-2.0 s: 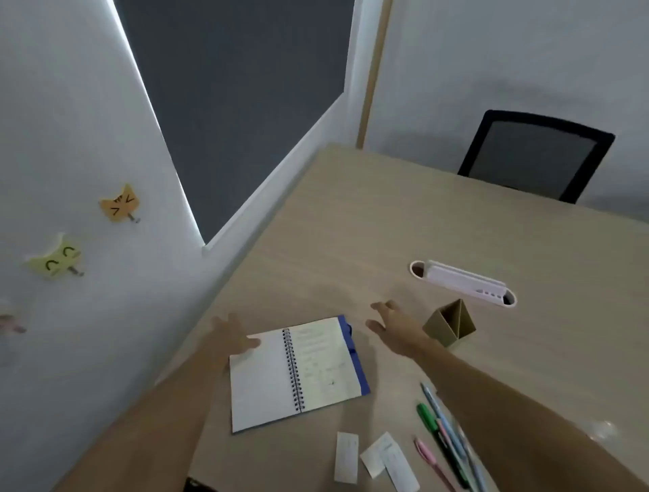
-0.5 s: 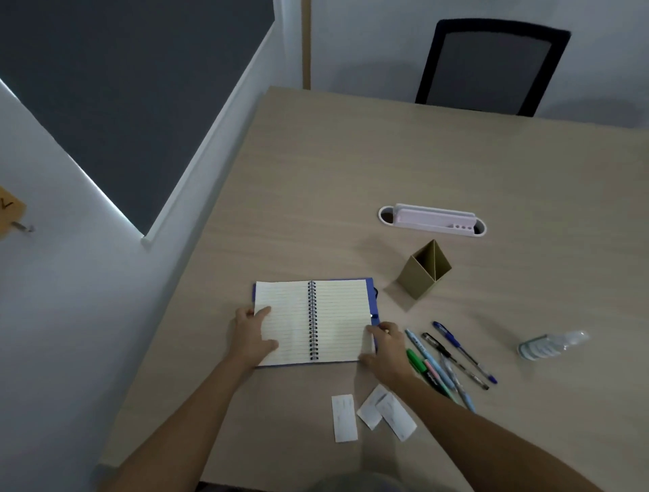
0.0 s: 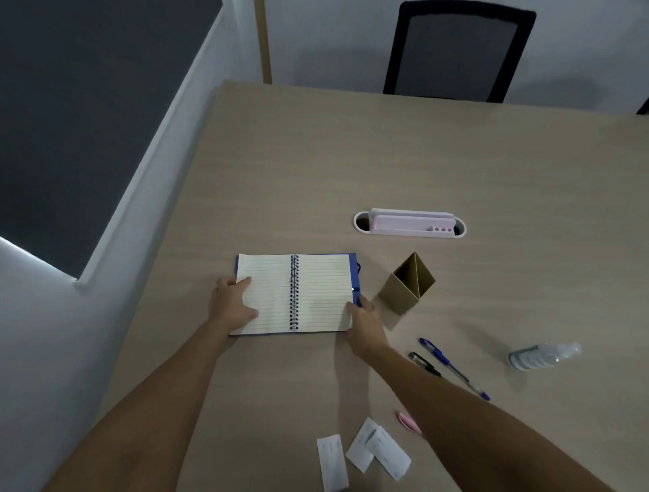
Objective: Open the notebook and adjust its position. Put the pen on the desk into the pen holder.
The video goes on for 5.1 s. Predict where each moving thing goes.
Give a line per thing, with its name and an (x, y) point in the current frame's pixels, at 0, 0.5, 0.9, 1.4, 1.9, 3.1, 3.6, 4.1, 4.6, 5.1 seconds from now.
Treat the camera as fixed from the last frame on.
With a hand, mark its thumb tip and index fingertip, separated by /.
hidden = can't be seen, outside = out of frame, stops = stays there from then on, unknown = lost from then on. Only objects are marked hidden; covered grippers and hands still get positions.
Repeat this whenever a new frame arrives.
blue spiral notebook: (294, 293) (298, 268) (308, 272) stops
green-capped marker: (413, 397) (413, 397) (413, 397) (422, 399) (425, 277) (464, 289) stops
dark blue capped pen: (453, 368) (453, 368) (440, 354) (463, 357) (550, 275) outside stops
light blue pen: (418, 383) (418, 383) (418, 383) (418, 383) (418, 383) (423, 393) (465, 281) (462, 278) (457, 284) (457, 284)
black capped pen: (425, 364) (425, 364) (425, 364) (425, 364) (425, 364) (437, 354) (458, 353) (569, 303) (518, 288) (538, 288)
left hand: (258, 314)/(247, 279) (261, 286)/(247, 253) (391, 386)/(405, 364) (412, 401)/(418, 395) (407, 267)/(400, 262) (390, 386)/(387, 389) (415, 266)/(409, 269) (422, 250)/(414, 252) (413, 308)/(412, 297) (413, 403)/(414, 400)
right hand: (357, 326)/(347, 304) (350, 307)/(345, 281) (451, 352)/(448, 350) (472, 361)/(463, 351) (508, 252)/(504, 250) (433, 364)/(435, 359) (446, 353)/(446, 352) (541, 284)/(543, 275) (467, 264)/(458, 265) (447, 305)/(451, 294)

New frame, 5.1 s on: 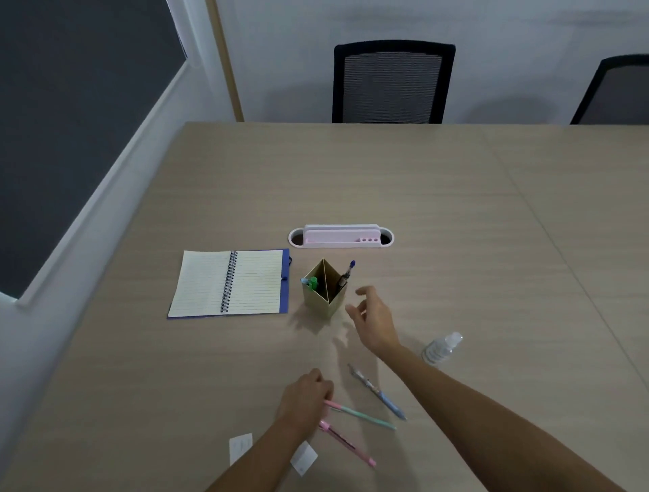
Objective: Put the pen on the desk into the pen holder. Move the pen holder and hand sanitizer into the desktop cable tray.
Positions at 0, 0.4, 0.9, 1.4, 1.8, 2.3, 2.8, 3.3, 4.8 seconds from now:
pink and teal pen: (360, 415) (323, 395) (299, 264) (333, 227) stops
clear and blue pen: (378, 393) (366, 373) (391, 327) (340, 282) (341, 284) (336, 288) (336, 288) hidden hidden
pink pen: (347, 443) (347, 443) (347, 443) (347, 443) (343, 435) (324, 385) (288, 290) (300, 296) (325, 244)
olive gold pen holder: (324, 289) (324, 289) (324, 289) (324, 289) (324, 289) (324, 289) (324, 291) (316, 294) (339, 249)
left hand: (322, 400)/(326, 397) (308, 390)/(300, 393) (286, 253)/(282, 255) (279, 279)/(283, 267) (312, 418)/(319, 395) (303, 384)/(294, 386) (270, 301)/(264, 305) (304, 296)/(297, 298) (333, 327)/(326, 308)
right hand: (348, 305)/(355, 295) (365, 382)/(372, 377) (402, 312)/(403, 302) (358, 273)/(350, 271) (341, 285)/(337, 279) (363, 299)/(364, 276) (331, 309)/(334, 289) (321, 321)/(327, 282) (366, 354)/(363, 347)

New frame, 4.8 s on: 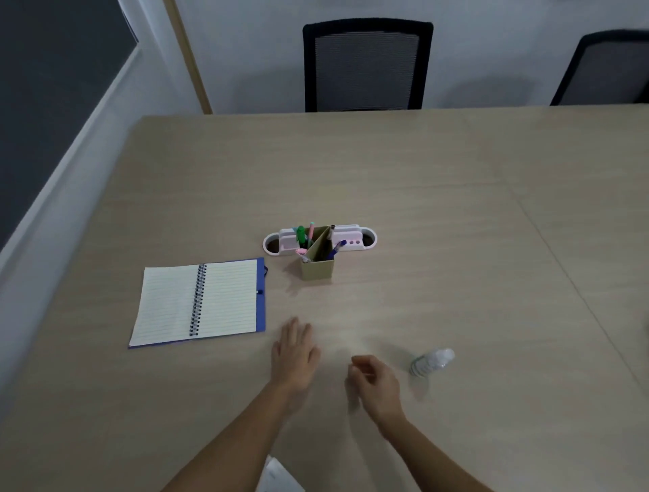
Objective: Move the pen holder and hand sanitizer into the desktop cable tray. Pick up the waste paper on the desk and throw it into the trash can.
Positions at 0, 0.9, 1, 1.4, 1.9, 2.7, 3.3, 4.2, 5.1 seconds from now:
clear hand sanitizer bottle: (431, 362) (355, 248) (351, 249) stops
white paper slip: outside outside outside outside outside outside (288, 479) outside outside
white paper slip: (254, 490) (254, 490) (254, 490) (254, 490) (254, 490) (254, 490) outside outside outside
white paper slip: (281, 478) (281, 478) (281, 478) (281, 478) (281, 478) outside outside outside outside
left hand: (315, 343)/(307, 321) (318, 359)/(306, 330) (318, 360)/(306, 329) (319, 361)/(307, 332) outside/(214, 449) outside outside/(267, 471) outside outside
right hand: (352, 373)/(349, 365) (347, 263)/(354, 253) (346, 262)/(351, 251) (353, 292)/(371, 268) (299, 483)/(290, 430) outside/(295, 468) outside/(305, 464) outside/(255, 483) outside

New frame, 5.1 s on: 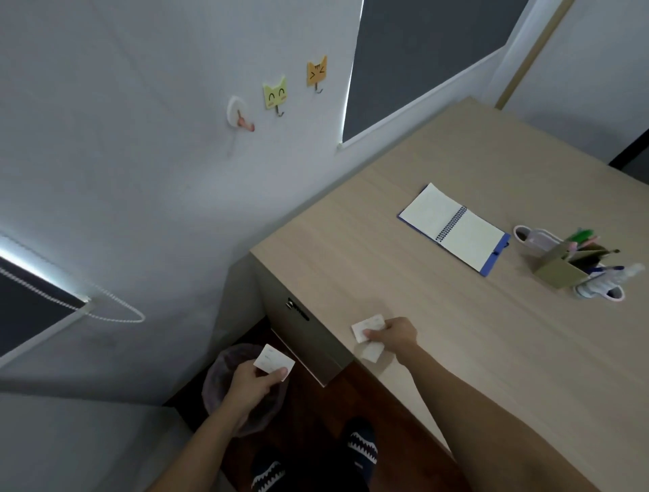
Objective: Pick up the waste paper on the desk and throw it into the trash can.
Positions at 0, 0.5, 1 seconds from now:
white paper slip: (274, 361) (221, 411) hidden
white paper slip: (368, 327) (252, 361) hidden
white paper slip: (372, 351) (266, 393) hidden
left hand: (285, 372)/(282, 369) (232, 409)/(224, 411) (231, 395)/(228, 399)
right hand: (363, 333)/(373, 335) (266, 374)/(270, 379) (259, 376)/(264, 375)

